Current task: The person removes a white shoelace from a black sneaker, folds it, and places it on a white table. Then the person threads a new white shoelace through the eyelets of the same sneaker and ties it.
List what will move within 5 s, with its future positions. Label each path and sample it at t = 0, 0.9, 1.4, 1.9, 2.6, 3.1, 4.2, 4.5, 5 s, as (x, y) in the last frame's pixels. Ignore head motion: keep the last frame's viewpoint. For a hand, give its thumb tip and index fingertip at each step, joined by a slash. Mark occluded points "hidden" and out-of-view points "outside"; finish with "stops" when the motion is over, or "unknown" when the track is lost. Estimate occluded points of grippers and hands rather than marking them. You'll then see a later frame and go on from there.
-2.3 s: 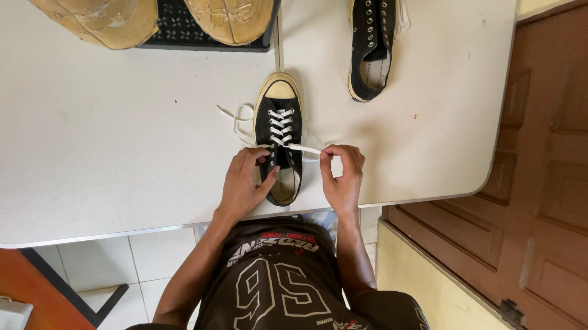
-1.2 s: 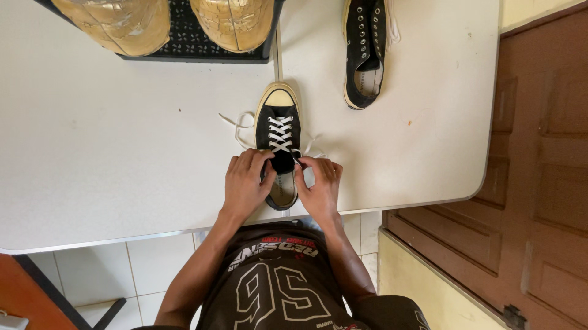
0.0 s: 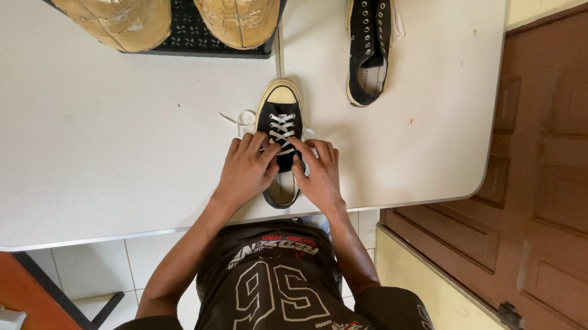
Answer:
black sneaker with cream toe cap: (280, 143) (281, 144) (268, 147) (254, 150) stops
white shoelace: (281, 138) (283, 139) (270, 140) (257, 142) (259, 144) stops
left hand: (272, 163)/(275, 150) (279, 164)/(276, 147) (260, 166)/(260, 152) (252, 168)/(247, 161) (254, 168)/(249, 158) (256, 173)/(254, 168) (260, 189)/(258, 181) (256, 189)/(252, 177) (260, 184)/(258, 177)
right hand: (296, 159)/(292, 139) (295, 160)/(300, 150) (287, 160)/(289, 152) (274, 163)/(278, 153) (273, 168)/(283, 159) (274, 172)/(279, 161) (274, 171)/(274, 162) (273, 173)/(271, 169) (269, 181)/(269, 174)

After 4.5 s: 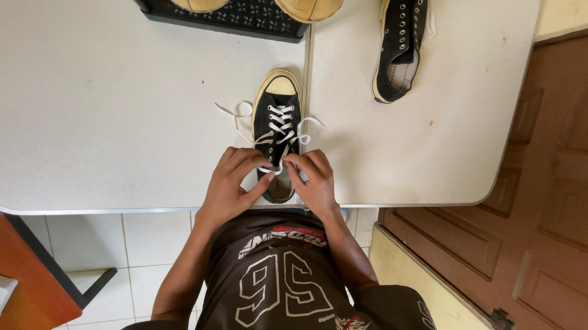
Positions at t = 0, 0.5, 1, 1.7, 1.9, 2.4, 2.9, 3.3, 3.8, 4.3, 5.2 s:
left hand: (272, 177)/(269, 164) (275, 173)/(274, 164) (275, 179)/(270, 165) (270, 177)/(270, 167) (274, 180)/(272, 161) (274, 180)/(273, 172) (277, 182)/(270, 167) (277, 184)/(274, 175) (279, 184)/(272, 164) stops

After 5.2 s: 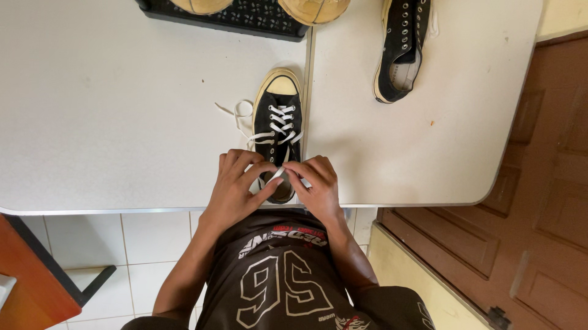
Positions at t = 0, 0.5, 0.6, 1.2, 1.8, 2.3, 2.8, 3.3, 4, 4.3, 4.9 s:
white shoelace: (280, 134) (281, 133) (280, 133) (280, 133) (279, 134) (277, 135) (269, 125) stops
left hand: (279, 182)/(274, 168) (276, 186)/(276, 176) (276, 186)/(276, 176) (274, 180)/(275, 171) (268, 176)/(267, 168) (254, 166)/(252, 159) (210, 121)/(211, 120) (250, 144)/(249, 127) (260, 147)/(259, 137) (260, 148)/(259, 139) (255, 144)/(254, 136)
right hand: (288, 170)/(287, 163) (289, 165)/(288, 158) (290, 164)/(289, 159) (287, 170)/(286, 163) (284, 173)/(283, 167) (292, 161)/(295, 154) (297, 137)/(297, 131) (277, 153)/(278, 138) (295, 145)/(294, 137) (291, 144)/(291, 129) (302, 132)/(303, 127)

